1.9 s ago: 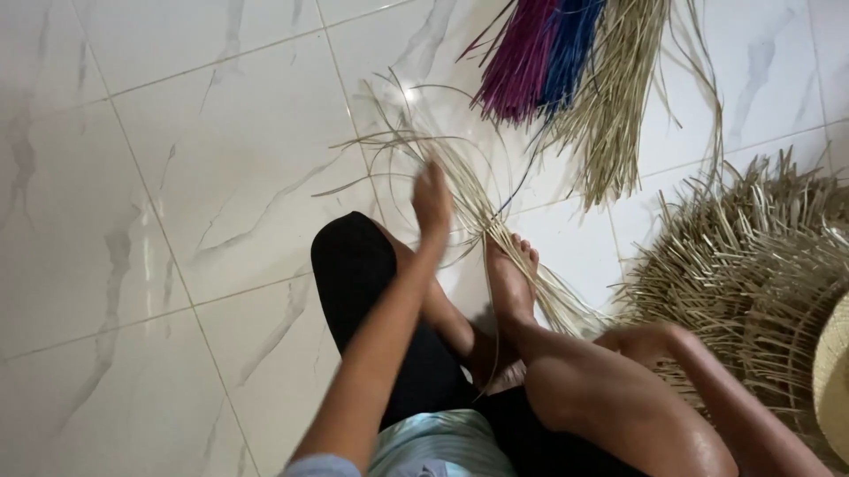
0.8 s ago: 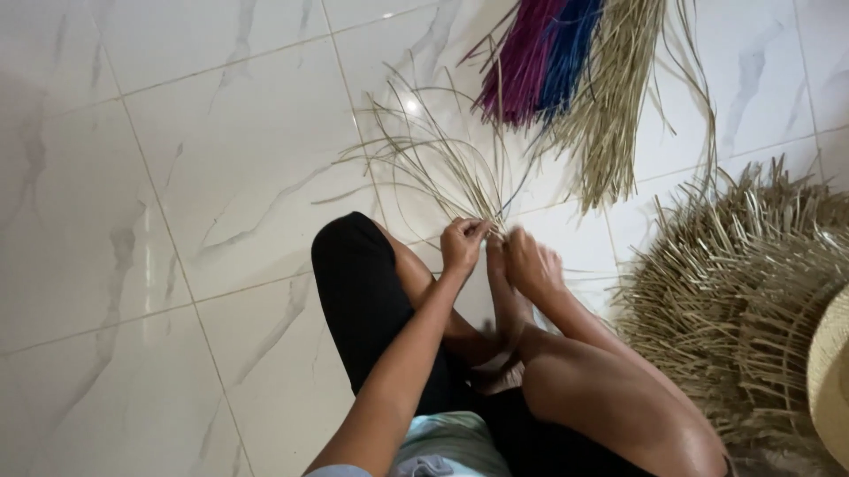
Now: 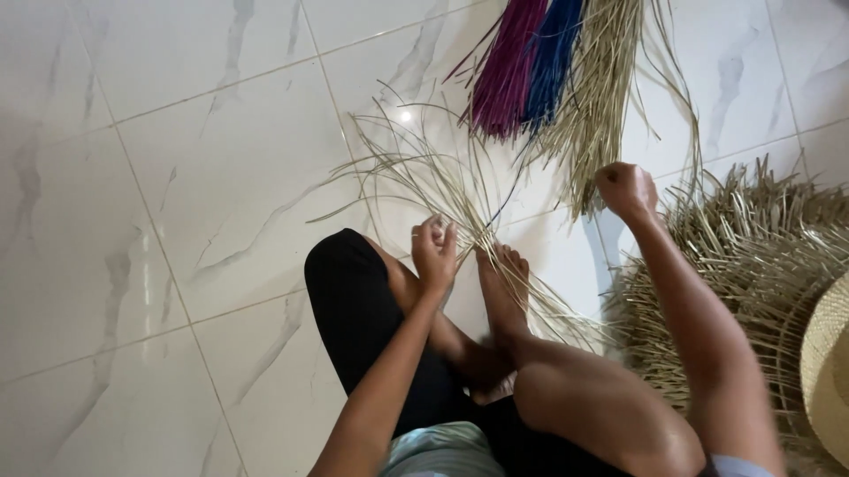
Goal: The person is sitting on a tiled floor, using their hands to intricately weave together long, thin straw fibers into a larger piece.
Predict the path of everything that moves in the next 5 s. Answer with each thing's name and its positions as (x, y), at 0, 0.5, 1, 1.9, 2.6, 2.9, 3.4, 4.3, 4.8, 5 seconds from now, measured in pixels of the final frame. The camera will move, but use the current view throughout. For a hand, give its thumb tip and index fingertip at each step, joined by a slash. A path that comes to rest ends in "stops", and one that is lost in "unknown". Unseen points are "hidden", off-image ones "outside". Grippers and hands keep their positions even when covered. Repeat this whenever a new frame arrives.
single straw strand: (597, 179) (534, 217) (476, 233) (464, 239) (331, 180) (498, 204) (492, 209) (501, 224) stops
left hand: (460, 226)/(446, 218) (513, 234)/(509, 222) (471, 249)/(471, 248) (451, 239)/(452, 245) (226, 184)/(226, 181) (461, 201)/(464, 196) (487, 213)/(488, 209) (378, 197)/(379, 200) (481, 233)/(479, 235) (470, 241)/(465, 242)
right hand: (597, 180)/(597, 178) (563, 195)/(562, 199) (492, 237)/(486, 228) (471, 232)/(482, 232) (629, 176)/(633, 180) (535, 181)/(532, 178) (492, 206)/(495, 201) (565, 178)/(560, 187) (546, 189)/(545, 187) (569, 190)/(572, 194)

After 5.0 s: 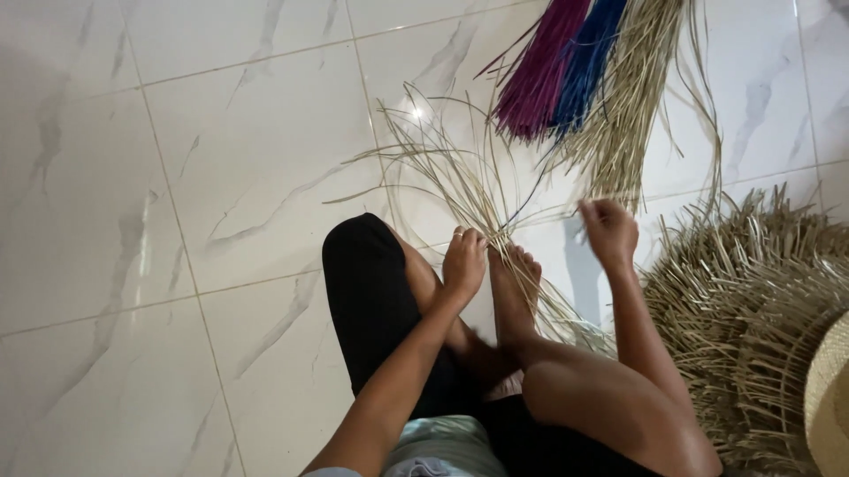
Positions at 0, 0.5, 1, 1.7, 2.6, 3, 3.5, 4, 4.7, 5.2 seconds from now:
left hand: (486, 240)/(482, 242) (488, 244)/(486, 243) (490, 246)/(490, 244) (496, 239)/(497, 240) stops
right hand: (589, 201)/(590, 205) (512, 231)/(520, 227) (515, 232)/(525, 229) (499, 230)/(504, 229) (508, 268)/(510, 270) (514, 255)/(514, 253) (509, 254)/(511, 255) (505, 236)/(501, 235) (501, 236)/(504, 230) (510, 264)/(514, 262)

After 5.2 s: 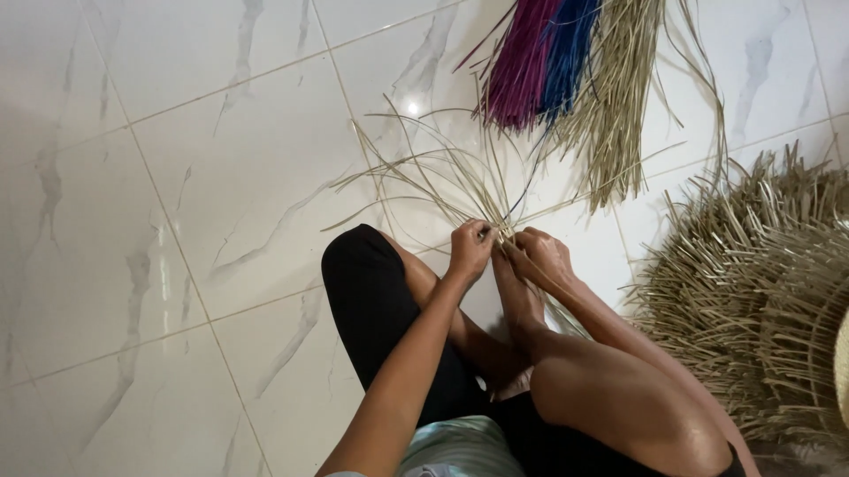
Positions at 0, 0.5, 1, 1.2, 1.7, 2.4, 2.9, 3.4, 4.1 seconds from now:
right hand: (508, 251)/(512, 249) (501, 239)/(501, 237) (497, 225)/(499, 223) (502, 229)/(502, 222) (506, 247)/(508, 241) (503, 214)/(500, 215) (507, 236)/(506, 228) (511, 246)/(514, 244) (506, 224)/(508, 221)

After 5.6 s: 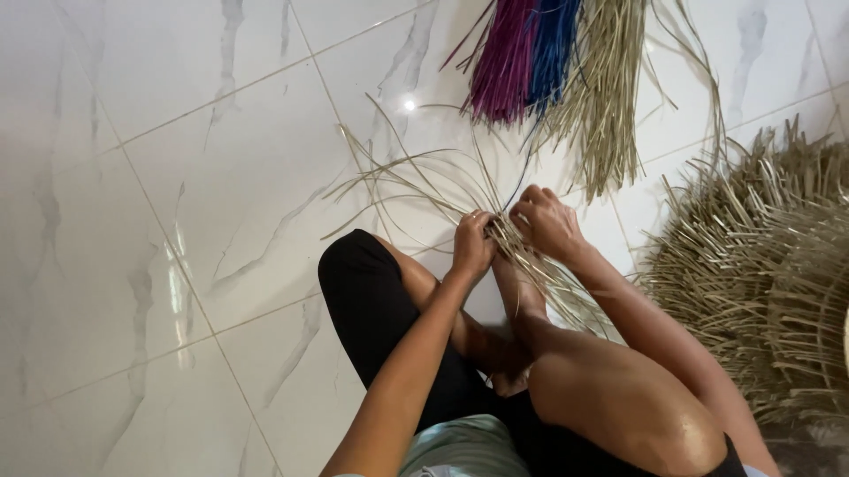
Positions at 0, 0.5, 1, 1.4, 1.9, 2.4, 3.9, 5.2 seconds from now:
single straw strand: hidden hidden hidden hidden hidden hidden (579, 179) (468, 231)
left hand: (498, 233)/(501, 223) (500, 227)/(498, 222) (506, 202)/(494, 206) (500, 181)/(484, 186) (422, 150)/(433, 170) (492, 227)/(479, 229) (496, 209)/(489, 202) (415, 238)/(417, 231)
right hand: (512, 218)/(517, 214) (518, 240)/(520, 238) (487, 252)/(483, 237) (484, 257)/(491, 243) (575, 284)/(574, 272) (504, 252)/(524, 248) (589, 169)/(594, 173) (536, 196)/(536, 197)

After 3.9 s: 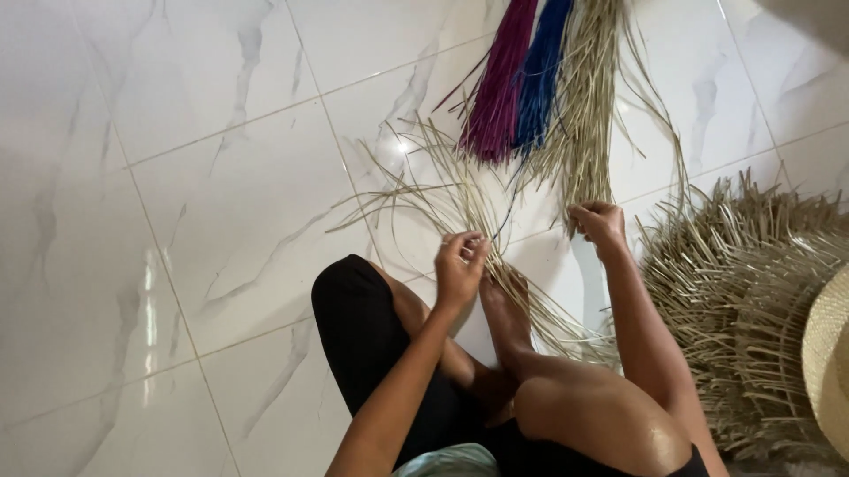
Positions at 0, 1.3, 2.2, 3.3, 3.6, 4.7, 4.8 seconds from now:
single straw strand: (564, 220) (463, 261) (513, 227) (502, 205) (445, 219) (446, 253) (447, 253)
left hand: (489, 242)/(483, 235) (413, 266)/(416, 259) (497, 229)/(497, 224) (397, 236)/(400, 235) (333, 230)/(338, 222) (479, 266)/(477, 264) (478, 264)/(476, 263)
right hand: (573, 211)/(577, 215) (526, 232)/(526, 234) (518, 220)/(515, 218) (659, 166)/(662, 159) (573, 212)/(562, 206) (495, 260)/(502, 259) (499, 258)/(505, 256)

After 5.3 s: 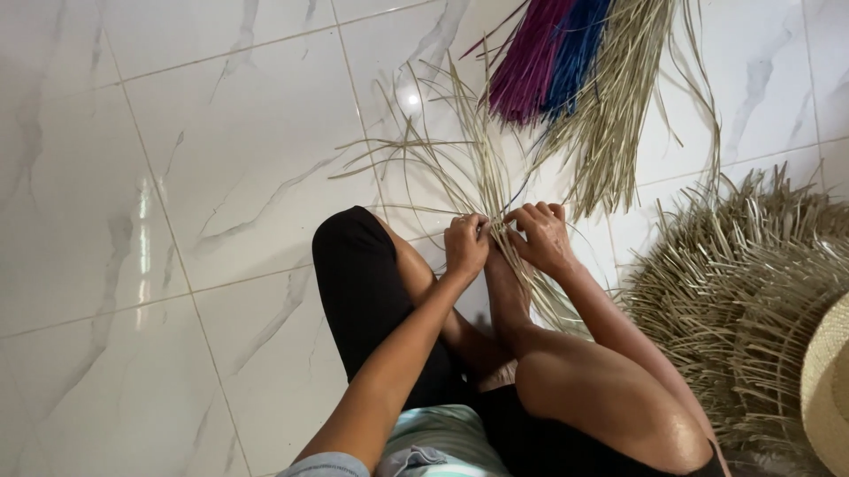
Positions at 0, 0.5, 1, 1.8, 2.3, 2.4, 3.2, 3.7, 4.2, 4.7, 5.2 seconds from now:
left hand: (489, 226)/(487, 224) (488, 226)/(486, 227) (487, 226)/(484, 227) (489, 227)/(490, 226) (490, 228)/(489, 226) (489, 227)/(490, 224) (494, 223)/(494, 221) (491, 224)/(489, 230) (501, 227)/(490, 232) (503, 230)/(494, 233) (527, 230)/(499, 228)
right hand: (507, 233)/(510, 225) (505, 234)/(505, 227) (504, 203)/(503, 200) (498, 233)/(505, 235) (494, 219)/(499, 215) (495, 220)/(503, 215) (499, 223)/(510, 221) (501, 220)/(508, 212) (511, 222)/(516, 222) (508, 250)/(510, 250) (490, 266)/(511, 258)

